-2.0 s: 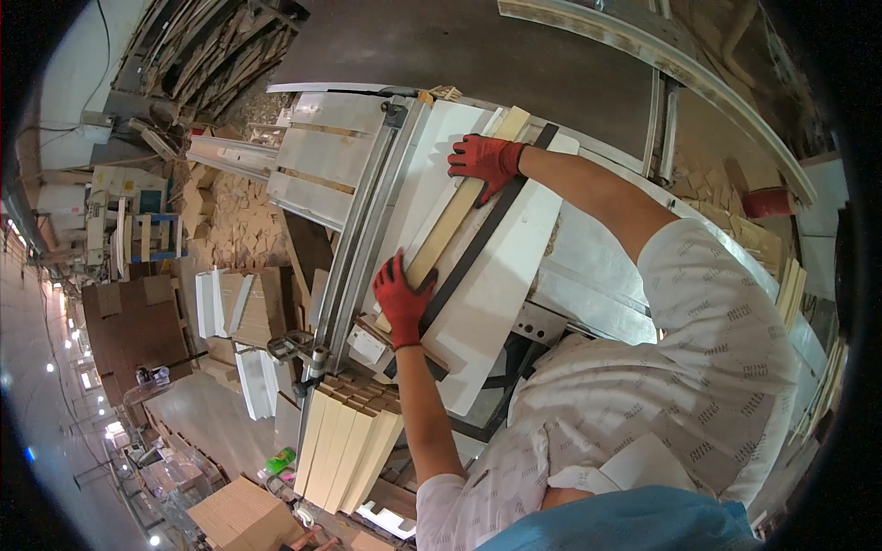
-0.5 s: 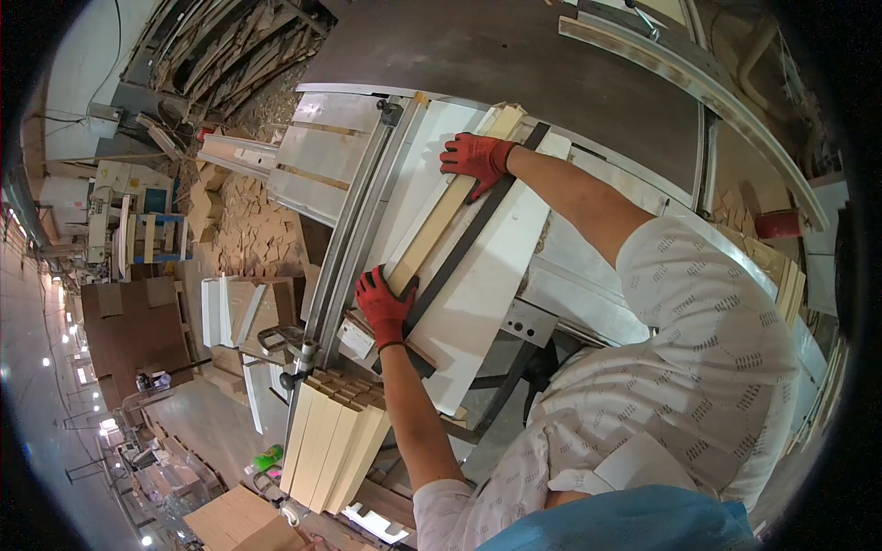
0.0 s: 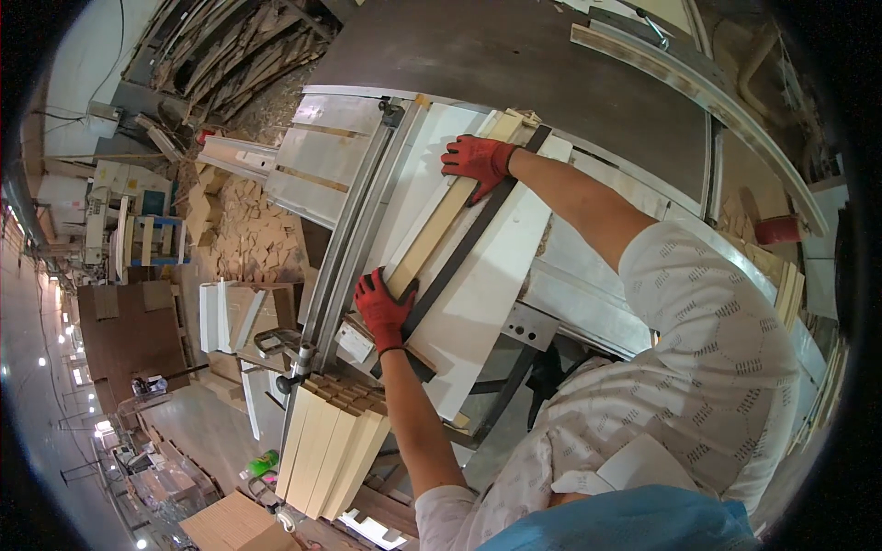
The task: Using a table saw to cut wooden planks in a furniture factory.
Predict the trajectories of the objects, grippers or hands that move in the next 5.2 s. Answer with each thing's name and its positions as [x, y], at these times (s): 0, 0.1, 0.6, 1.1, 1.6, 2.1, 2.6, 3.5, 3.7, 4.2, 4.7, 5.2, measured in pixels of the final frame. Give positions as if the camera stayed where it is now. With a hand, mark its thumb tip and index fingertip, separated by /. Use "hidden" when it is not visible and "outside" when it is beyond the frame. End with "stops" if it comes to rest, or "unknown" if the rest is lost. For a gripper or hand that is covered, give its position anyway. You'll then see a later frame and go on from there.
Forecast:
first bundle of pale wood strips: [448, 209] [447, 209] [448, 206] [443, 192] [449, 193] [450, 188] [447, 191] [454, 194] [448, 202] [442, 215] [444, 235] [411, 325]
orange air blow gun: hidden hidden hidden [671, 269] [671, 269] [686, 262] [635, 349] [600, 166] [592, 182] [659, 254] [668, 258] [668, 258]
left hand: [413, 290]/[379, 269] [413, 290]/[380, 268] [416, 285]/[378, 265] [411, 278]/[372, 261] [413, 281]/[376, 265] [412, 279]/[376, 263] [412, 281]/[375, 265] [416, 279]/[381, 266] [416, 281]/[381, 268] [393, 323]/[354, 290] [405, 350]/[383, 323] [407, 407]/[371, 458]
right hand: [474, 199]/[448, 172] [475, 199]/[448, 172] [475, 198]/[447, 169] [459, 208]/[441, 163] [480, 221]/[480, 179] [661, 256]/[681, 242] [596, 335]/[578, 292] [574, 134]/[566, 154] [581, 151]/[566, 166] [645, 216]/[665, 188] [476, 230]/[436, 218] [460, 294]/[426, 291]

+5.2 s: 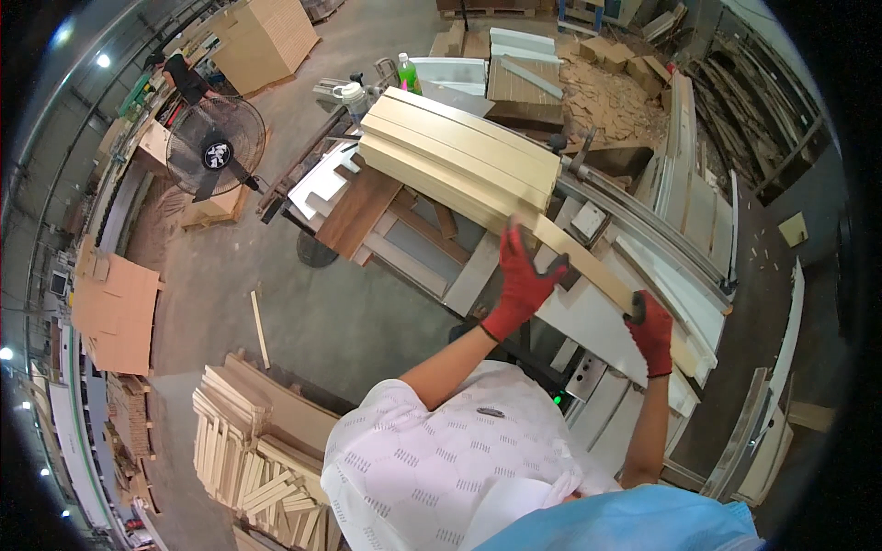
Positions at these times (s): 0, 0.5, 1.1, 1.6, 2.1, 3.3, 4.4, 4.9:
first bundle of pale wood strips: [595, 273] [509, 224] [465, 185] [462, 193] [462, 193] hidden hidden hidden
left hand: [559, 264]/[515, 219] [448, 198]/[423, 190] [413, 162]/[383, 161] [413, 171]/[393, 175] [415, 170]/[394, 172] [601, 245]/[602, 231] [606, 343]/[617, 334] outside/[440, 544]
right hand: [627, 322]/[637, 296] [500, 245]/[505, 216] [458, 203]/[460, 177] [545, 256]/[577, 264] [528, 301]/[563, 308] [470, 522]/[478, 528] outside/[377, 540] outside

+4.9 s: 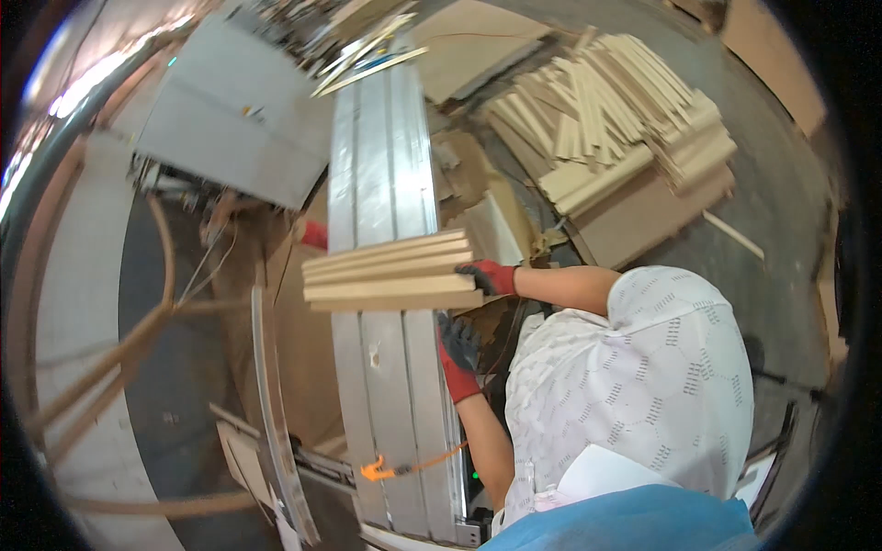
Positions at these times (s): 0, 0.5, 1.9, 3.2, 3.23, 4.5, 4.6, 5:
second bundle of pale wood strips: [393, 293] [391, 298] [389, 334] [396, 345] [395, 347] [384, 347] [384, 348] [393, 345]
left hand: [439, 320]/[447, 313] [456, 313]/[465, 305] [444, 350]/[453, 331] [445, 348]/[448, 336] [449, 346]/[450, 336] [442, 347]/[452, 334] [452, 342]/[460, 332] [450, 346]/[458, 336]
right hand: [457, 267]/[451, 272] [484, 317]/[486, 307] [486, 351]/[455, 332] [484, 338]/[472, 334] [482, 338]/[470, 333] [480, 346]/[455, 326] [485, 350]/[459, 335] [455, 268]/[430, 265]

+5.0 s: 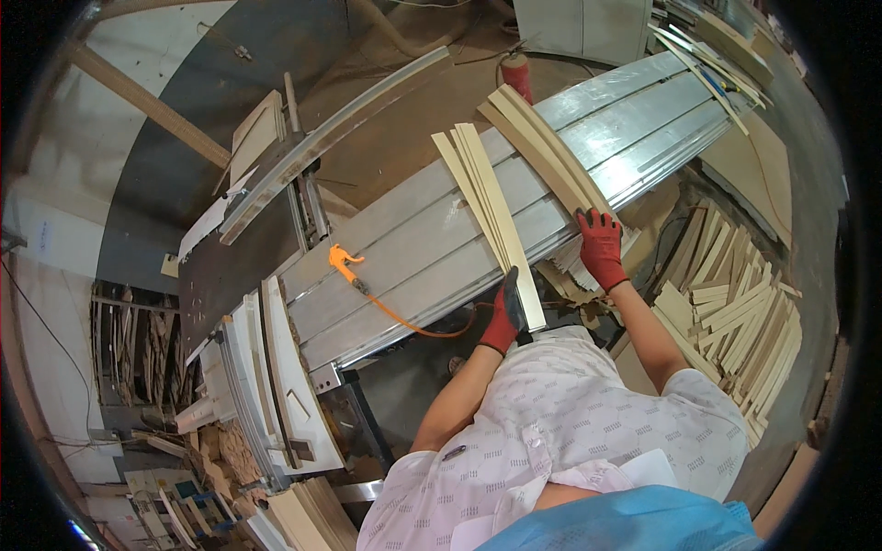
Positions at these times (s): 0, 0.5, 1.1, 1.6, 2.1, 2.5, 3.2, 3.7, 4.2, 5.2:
second bundle of pale wood strips: [492, 212] [487, 214] [492, 215] [495, 217] [491, 208] [437, 211] [290, 281] [186, 384] [197, 424] [211, 308]
left hand: [518, 270]/[528, 272] [509, 268]/[528, 271] [513, 267]/[531, 271] [503, 268]/[528, 267] [526, 276]/[522, 270] [475, 330]/[454, 304] [373, 400]/[346, 382] [261, 401]/[246, 395] [268, 416]/[260, 416] [320, 409]/[305, 417]
right hand: [588, 242]/[582, 216] [573, 245]/[575, 224] [554, 270]/[556, 254] [551, 276]/[553, 259] [541, 276]/[544, 258] [457, 204]/[462, 187] [288, 295]/[288, 277] [184, 426]/[170, 403] [208, 454]/[192, 434] [190, 276]/[190, 267]

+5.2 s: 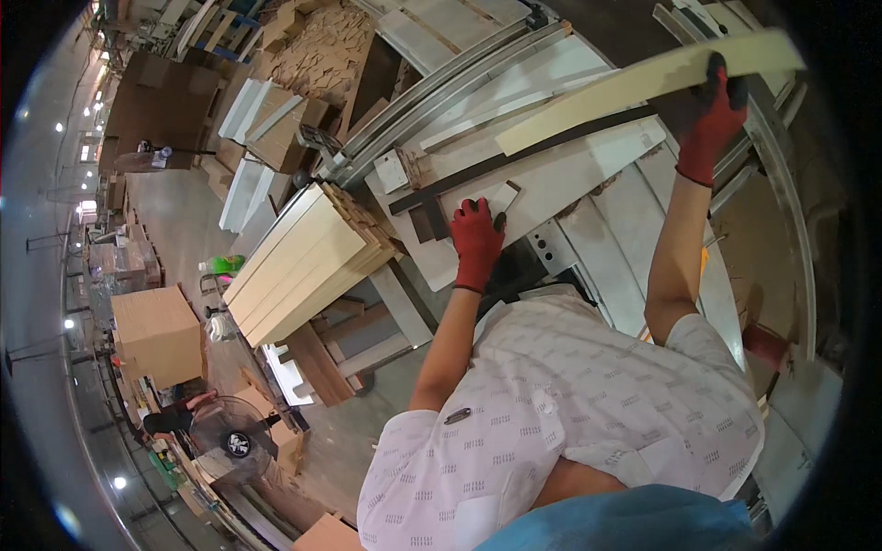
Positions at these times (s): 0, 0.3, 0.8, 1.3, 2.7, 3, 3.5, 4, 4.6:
second bundle of pale wood strips: [655, 77] [636, 93] [562, 112] [539, 116] [527, 123] [545, 115] [533, 113] stops
small white wooden block: [500, 198] [498, 200] [401, 157] hidden [401, 152] hidden hidden hidden [374, 94]
left hand: [499, 221]/[480, 201] [506, 224]/[486, 196] [423, 163]/[401, 153] [495, 151]/[481, 123] [427, 171]/[403, 153] [426, 149]/[417, 138] [419, 140]/[414, 136] [427, 134]/[418, 130] [401, 120]/[387, 113]
right hand: [717, 65]/[722, 57] [700, 77]/[702, 74] [613, 86]/[618, 81] [585, 96]/[585, 99] [634, 84]/[641, 91] [651, 83]/[656, 88] [636, 80]/[642, 79] [638, 86]/[643, 83] [641, 85]/[655, 87]

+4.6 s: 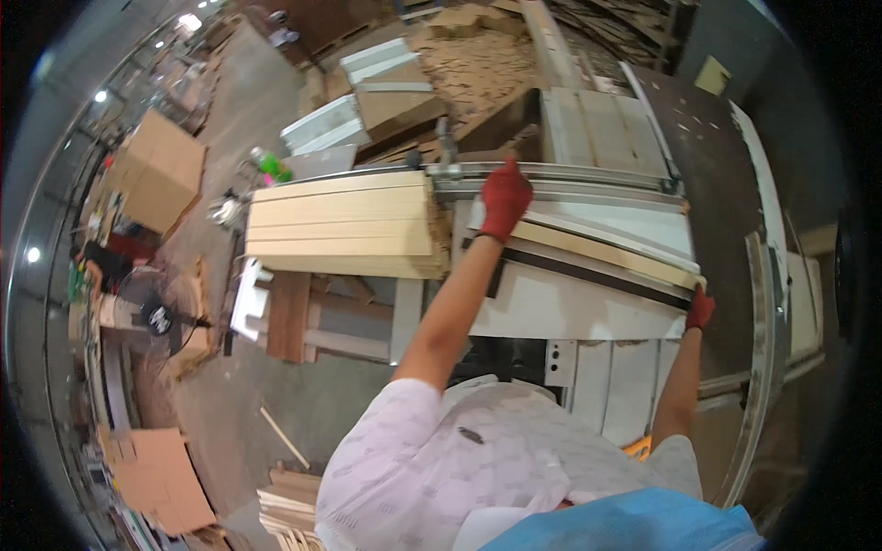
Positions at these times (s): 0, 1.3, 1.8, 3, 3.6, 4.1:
small white wooden block: [518, 145] [554, 309] stops
sliding saw table with white jig: [576, 307] [576, 307] [576, 307] [600, 308] stops
left hand: [520, 180]/[513, 166] [545, 241]/[559, 224] [572, 257]/[590, 236] [575, 262]/[593, 246] stops
right hand: [697, 282]/[705, 290] [690, 275]/[693, 285] [701, 284]/[709, 294] [622, 275]/[634, 243] stops

